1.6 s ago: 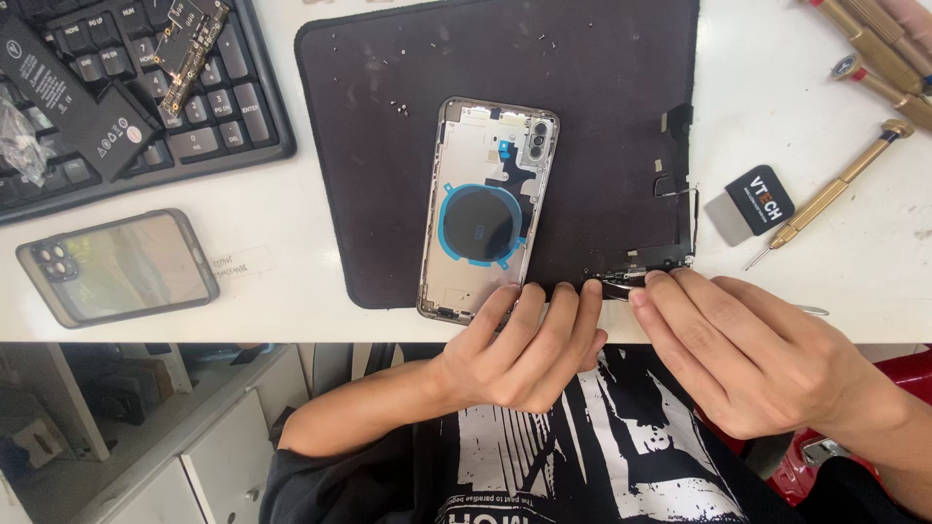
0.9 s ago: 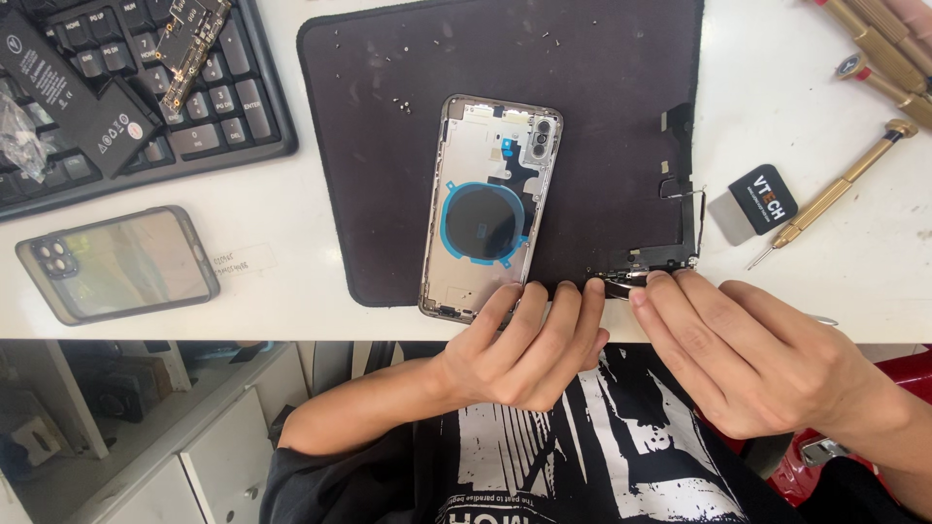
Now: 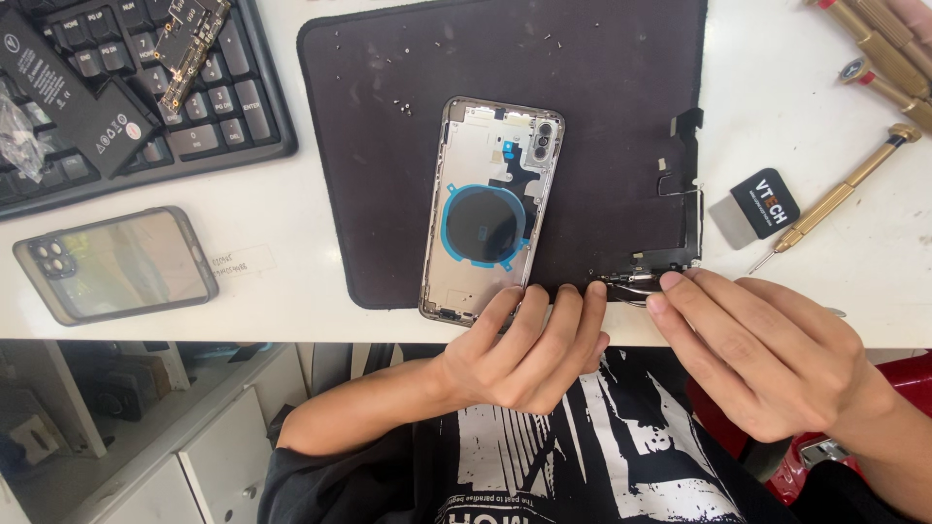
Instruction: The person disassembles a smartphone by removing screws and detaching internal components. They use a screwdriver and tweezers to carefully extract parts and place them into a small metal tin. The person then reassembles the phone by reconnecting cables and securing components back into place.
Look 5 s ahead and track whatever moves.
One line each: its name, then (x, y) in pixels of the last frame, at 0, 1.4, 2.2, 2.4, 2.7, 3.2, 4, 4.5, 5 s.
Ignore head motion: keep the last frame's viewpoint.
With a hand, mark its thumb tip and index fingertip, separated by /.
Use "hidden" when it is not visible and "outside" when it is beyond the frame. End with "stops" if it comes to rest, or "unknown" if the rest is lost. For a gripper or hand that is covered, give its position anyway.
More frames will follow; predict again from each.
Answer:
black L-shaped charging port flex cable: (689, 242) (694, 243) (695, 246) (694, 241) (696, 244) (710, 247) (711, 248) (712, 245) (705, 250)
curved metal tweezers: (655, 294) (643, 293) (648, 285) (654, 284) (657, 287) (668, 294) (691, 296) (713, 294) (703, 310)
left hand: (590, 330)/(595, 284) (593, 331)/(594, 285) (601, 333)/(598, 290) (607, 336)/(602, 292) (600, 335)/(605, 290) (602, 333)/(605, 288) (596, 331)/(616, 289) stops
right hand: (676, 315)/(658, 297) (671, 326)/(651, 290) (679, 319)/(653, 288) (679, 324)/(651, 291) (683, 328)/(656, 292) (683, 321)/(666, 300) (712, 316)/(689, 300) (709, 323)/(694, 291) (695, 339)/(679, 304)

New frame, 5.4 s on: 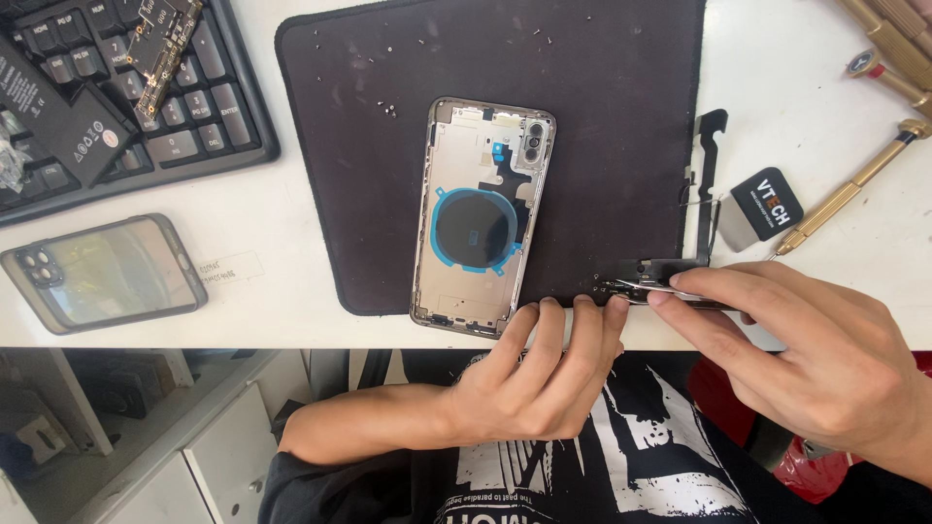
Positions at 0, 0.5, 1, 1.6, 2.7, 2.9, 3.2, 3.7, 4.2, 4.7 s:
black L-shaped charging port flex cable: (705, 243) (706, 241) (705, 244) (706, 246) (713, 254) (714, 251) (715, 249) (721, 239) stops
curved metal tweezers: (696, 298) (697, 298) (693, 296) (689, 294) (697, 303) (687, 294) (699, 296) (714, 288) stops
right hand: (691, 328)/(665, 290) (703, 324)/(668, 291) (691, 329)/(668, 287) (717, 331)/(663, 275) (693, 322)/(651, 280) (696, 331)/(658, 281) (712, 325)/(653, 281) (726, 328)/(653, 281) stops

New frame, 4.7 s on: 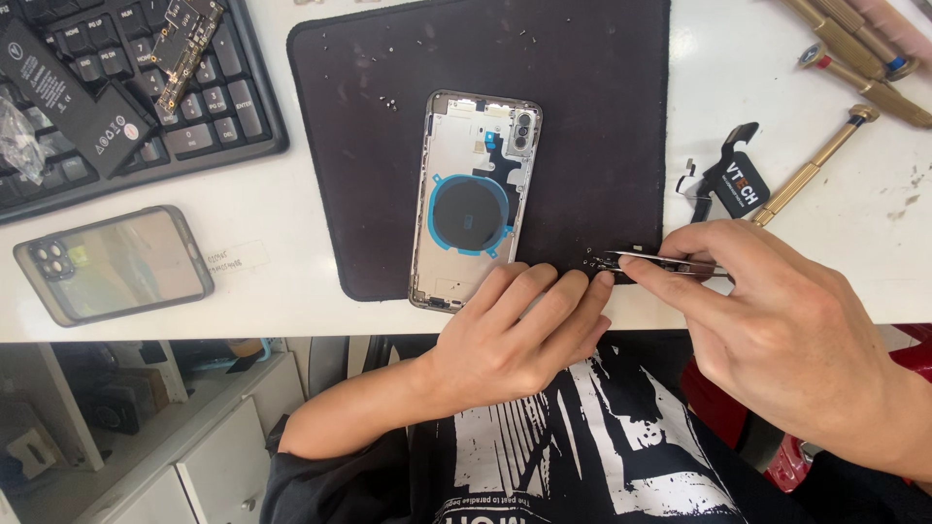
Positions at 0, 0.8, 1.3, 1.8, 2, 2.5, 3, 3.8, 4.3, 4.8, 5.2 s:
curved metal tweezers: (695, 268) (696, 267) (697, 269) (698, 269) (698, 270) (697, 270) (698, 270) (698, 272) (700, 274) (704, 275) (708, 287)
left hand: (598, 314)/(599, 273) (597, 308)/(593, 268) (600, 310)/(595, 276) (601, 311)/(598, 275) (593, 311)/(603, 273) (595, 309)/(598, 274) (585, 308)/(598, 279) (606, 285)/(585, 271) (590, 277)/(584, 271) (572, 286)/(572, 283) (569, 305)/(570, 291)
right hand: (710, 304)/(640, 263) (702, 296)/(636, 259) (696, 301)/(638, 261) (696, 298)/(636, 261) (695, 297)/(634, 260) (692, 296)/(631, 259) (691, 298)/(632, 262) (686, 297)/(631, 258) (682, 296)/(632, 258) (685, 296)/(634, 256) (703, 308)/(642, 263)

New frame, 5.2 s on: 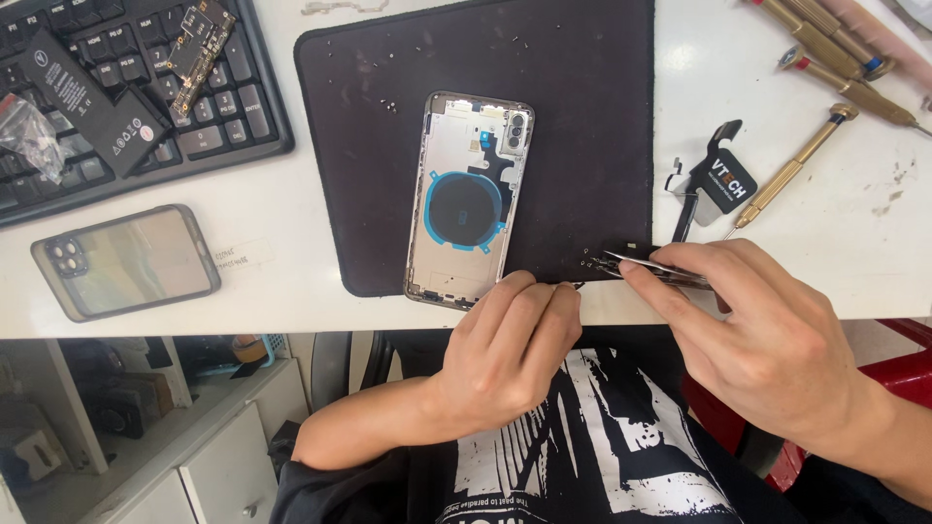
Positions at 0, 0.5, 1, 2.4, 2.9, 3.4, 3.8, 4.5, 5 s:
silver phone housing with blue-ringed coil: (469, 202) (469, 202) (469, 202) (469, 202) (469, 202) (469, 202) (479, 202) (524, 186) (529, 191)
black L-shaped charging port flex cable: (681, 229) (683, 231) (682, 231) (682, 231) (682, 231) (682, 231) (680, 228) (755, 266) (609, 264)
curved metal tweezers: (693, 279) (704, 291) (719, 306) (864, 184) (850, 168) (857, 179) (862, 188) stops
tiny black phone bracket: hidden hidden (624, 314) (599, 302) (397, 234) (225, 177) (237, 172) stops
left hand: (562, 300)/(562, 286) (587, 303)/(605, 268) (610, 323)/(612, 299) (501, 334)/(487, 316) (558, 319)/(570, 293) (273, 227)/(248, 201) (466, 321)/(421, 229) (506, 333)/(480, 242) (505, 332)/(489, 266)
right hand: (693, 303)/(632, 259) (691, 309)/(647, 282) (677, 325)/(646, 300) (858, 214)/(850, 195) (845, 223)/(834, 202) (679, 183)/(710, 127) (673, 171)/(697, 145) (752, 207)/(768, 217) (605, 214)/(608, 200)

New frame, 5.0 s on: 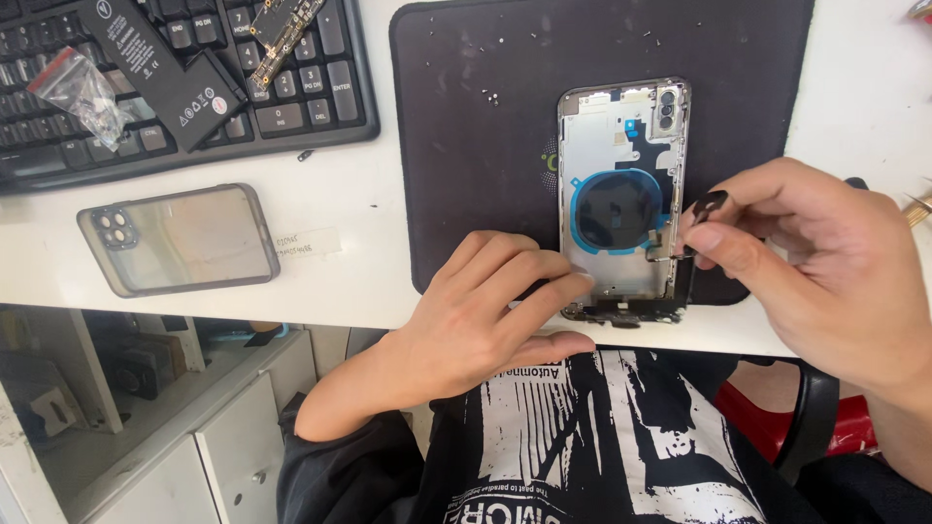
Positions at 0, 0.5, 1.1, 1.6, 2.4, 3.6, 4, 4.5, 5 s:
black L-shaped charging port flex cable: (683, 281) (671, 273) (658, 275) (655, 275) (652, 269) (662, 254) stops
left hand: (587, 354)/(580, 284) (580, 335)/(578, 285) (599, 339)/(598, 308) (593, 330)/(579, 307) (571, 336)/(576, 314) (553, 335)/(564, 312) (554, 334)/(565, 312) (552, 332)/(564, 311) (553, 325)/(561, 304)
right hand: (706, 236)/(708, 220) (684, 224)/(683, 200) (672, 232)/(674, 210) (671, 229)/(673, 204) (683, 250)/(695, 202) (605, 334)/(602, 311) (606, 336)/(601, 314) (603, 330)/(599, 310) (612, 331)/(594, 313)

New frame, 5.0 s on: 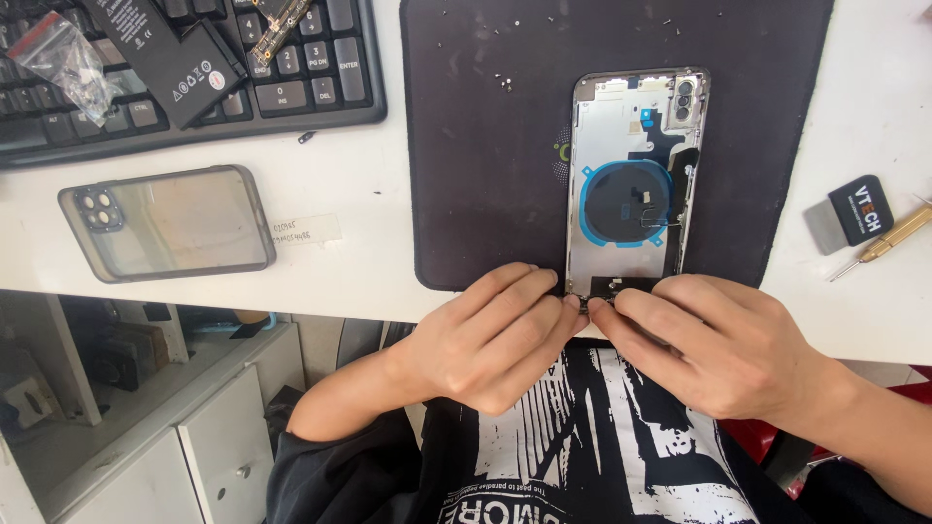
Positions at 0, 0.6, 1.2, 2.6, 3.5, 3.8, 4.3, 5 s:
left hand: (561, 318)/(570, 296) (562, 318)/(574, 289) (568, 313)/(576, 292) (562, 334)/(577, 303) (591, 325)/(605, 291) (602, 319)/(615, 289) (599, 325)/(617, 293) (604, 327)/(618, 296)
right hand: (620, 326)/(602, 307) (610, 316)/(599, 298) (607, 313)/(609, 297) (637, 320)/(634, 298) (635, 310)/(632, 292) (632, 310)/(637, 283) (641, 316)/(653, 305) (666, 321)/(676, 294)

